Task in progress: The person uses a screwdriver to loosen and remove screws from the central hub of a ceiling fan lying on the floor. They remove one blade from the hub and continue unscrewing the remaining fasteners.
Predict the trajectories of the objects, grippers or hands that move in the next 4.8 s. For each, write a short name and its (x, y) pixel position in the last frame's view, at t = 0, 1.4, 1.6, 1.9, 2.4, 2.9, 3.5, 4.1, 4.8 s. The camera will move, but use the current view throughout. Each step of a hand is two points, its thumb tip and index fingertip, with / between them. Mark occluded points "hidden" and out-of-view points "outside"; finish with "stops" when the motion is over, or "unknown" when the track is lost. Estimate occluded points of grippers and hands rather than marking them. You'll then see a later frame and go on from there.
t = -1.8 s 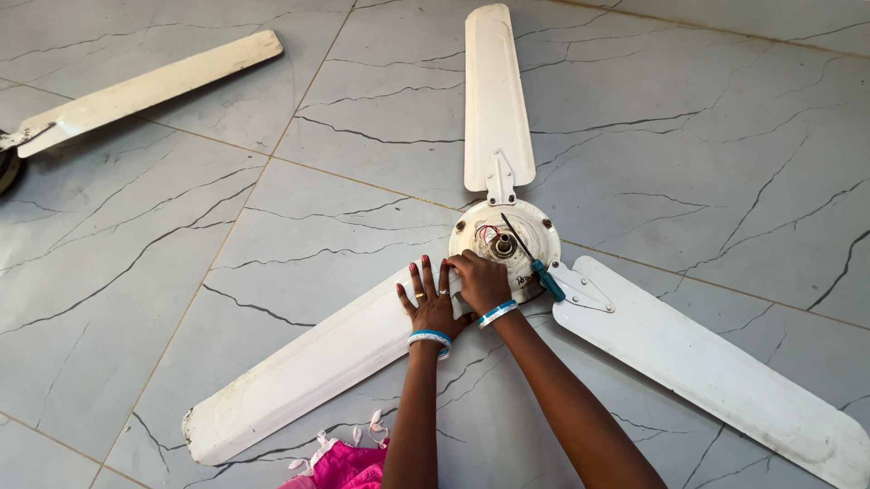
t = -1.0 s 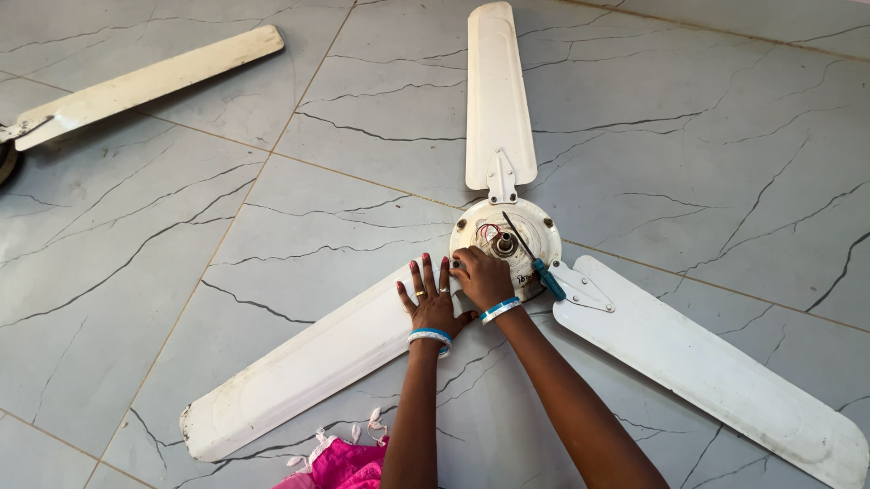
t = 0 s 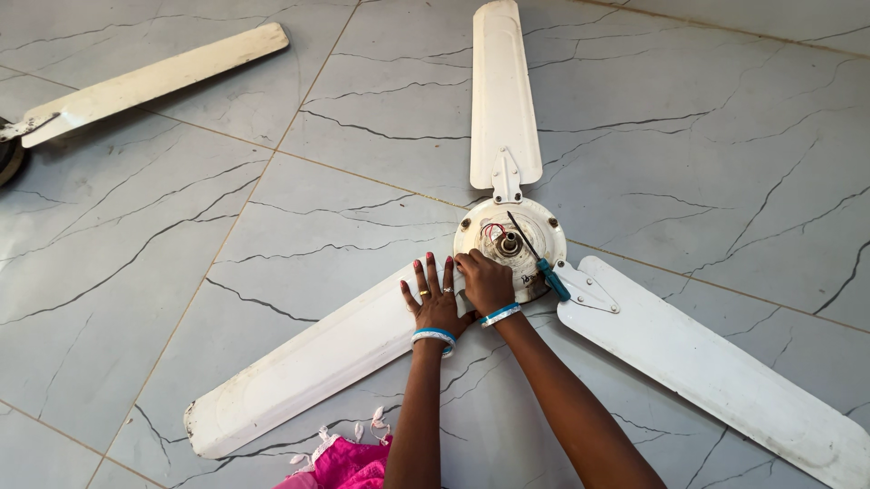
small dark screw: (458, 262) (460, 260) (461, 261) (463, 255) (471, 254) hidden hidden (507, 354) (507, 354)
right hand: (460, 266)/(457, 260) (459, 265)/(459, 257) (458, 265)/(459, 257) (461, 252)/(469, 257) (471, 251)/(468, 259) (481, 313)/(476, 307) (505, 369)/(498, 358) (513, 319)/(511, 307) (506, 299)/(487, 269)

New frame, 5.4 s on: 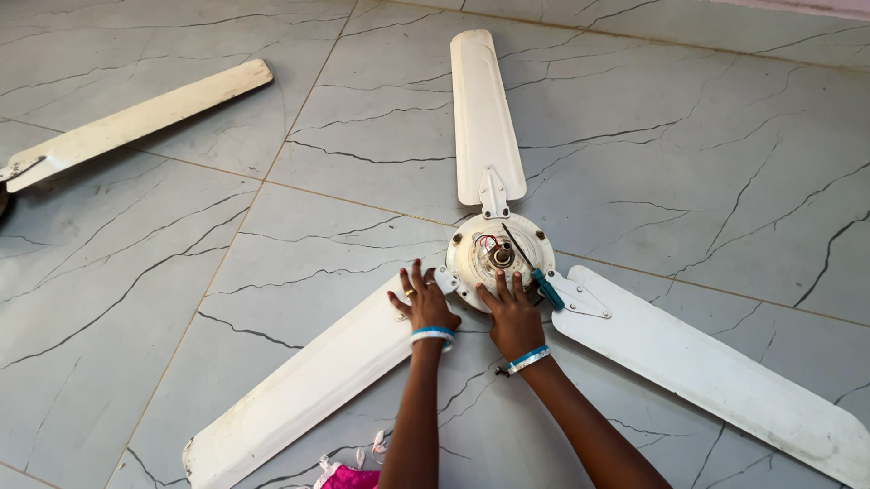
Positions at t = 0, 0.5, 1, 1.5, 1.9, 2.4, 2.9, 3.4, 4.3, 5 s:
white fan blade with chipped tip: (311, 387) (284, 378) (289, 374) stops
teal-handled screwdriver: (536, 273) (536, 273) (536, 273) (568, 264) (570, 275) (556, 260) (541, 268) (535, 272) (544, 262) (576, 270)
left hand: (453, 318)/(429, 271) (408, 282)/(382, 258) (423, 263)/(393, 244) (452, 261)/(438, 247) (449, 267)/(441, 259) (469, 292)/(465, 297) (484, 302)/(476, 306) (462, 269)/(455, 266) (477, 301)/(469, 306) (413, 275)/(420, 276)
right hand: (497, 313)/(478, 285) (495, 317)/(481, 288) (495, 316)/(481, 289) (539, 283)/(542, 270) (561, 286)/(570, 283) (541, 269)/(543, 267) (531, 275)/(541, 266) (493, 306)/(531, 264) (522, 304)/(533, 246) (564, 259)/(572, 253)

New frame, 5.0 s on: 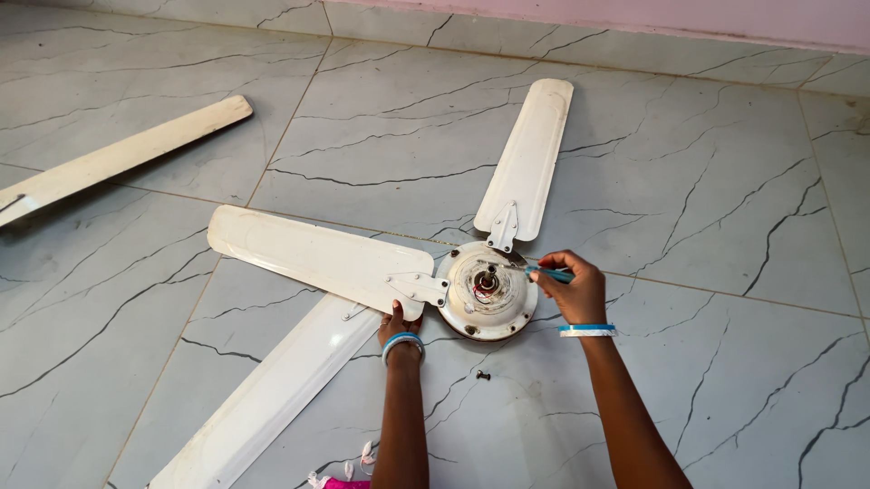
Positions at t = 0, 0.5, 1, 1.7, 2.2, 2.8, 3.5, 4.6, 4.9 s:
teal-handled screwdriver: (531, 270) (501, 278) (488, 284) (474, 287) (467, 288) (454, 292) (449, 292) stops
left hand: (394, 300)/(400, 302) (398, 316)/(396, 320) (428, 316)/(434, 321) (455, 312)/(438, 313) (467, 318)/(432, 323) (461, 315)/(425, 296) stops
right hand: (533, 272)/(540, 266) (505, 278)/(508, 271) (492, 276)/(497, 265) (475, 282)/(480, 266) (466, 284)/(470, 265) (447, 291)/(452, 267) (451, 291)/(451, 271) (450, 291)/(450, 268) (447, 293)/(448, 265)

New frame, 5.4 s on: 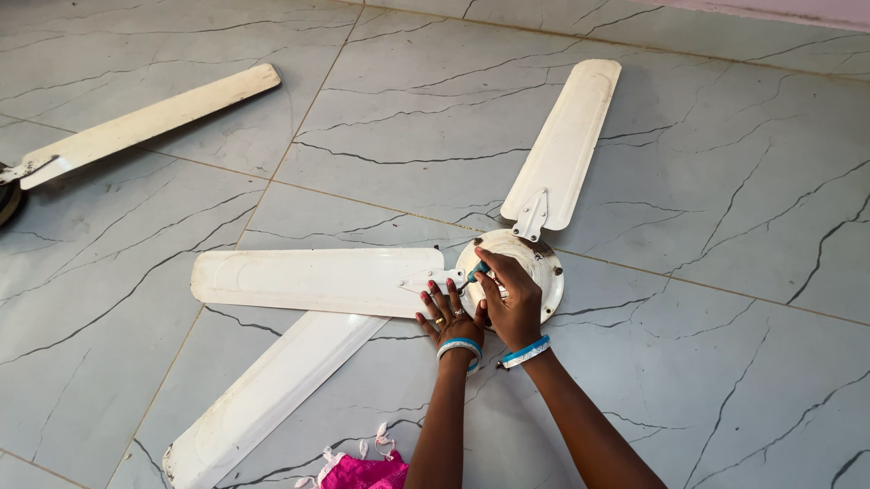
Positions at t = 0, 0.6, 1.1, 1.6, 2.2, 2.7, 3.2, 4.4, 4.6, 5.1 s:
right hand: (478, 274)/(479, 251) (474, 274)/(484, 251) (459, 285)/(469, 270) (469, 278)/(476, 262) (463, 283)/(463, 263) (476, 274)/(475, 254) (471, 279)/(471, 259) (476, 279)/(481, 257) (474, 280)/(475, 260) (478, 274)/(478, 252)

